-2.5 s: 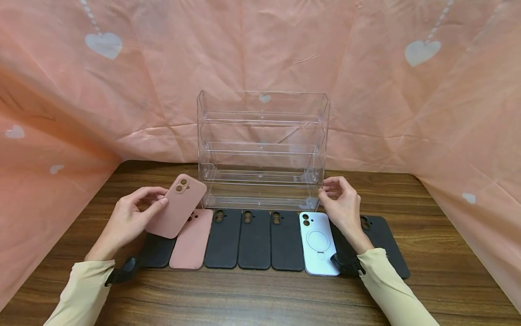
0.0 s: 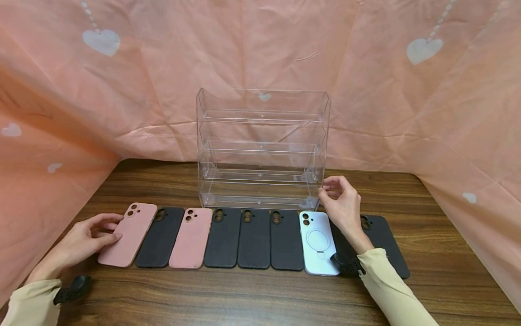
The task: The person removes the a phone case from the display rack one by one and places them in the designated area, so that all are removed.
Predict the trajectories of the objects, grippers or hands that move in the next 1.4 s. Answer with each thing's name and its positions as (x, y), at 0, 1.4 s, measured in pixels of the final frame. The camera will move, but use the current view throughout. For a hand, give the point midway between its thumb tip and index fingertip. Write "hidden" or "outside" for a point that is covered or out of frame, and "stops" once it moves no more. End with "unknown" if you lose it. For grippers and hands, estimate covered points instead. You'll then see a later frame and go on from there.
left hand: (127, 226) (139, 228)

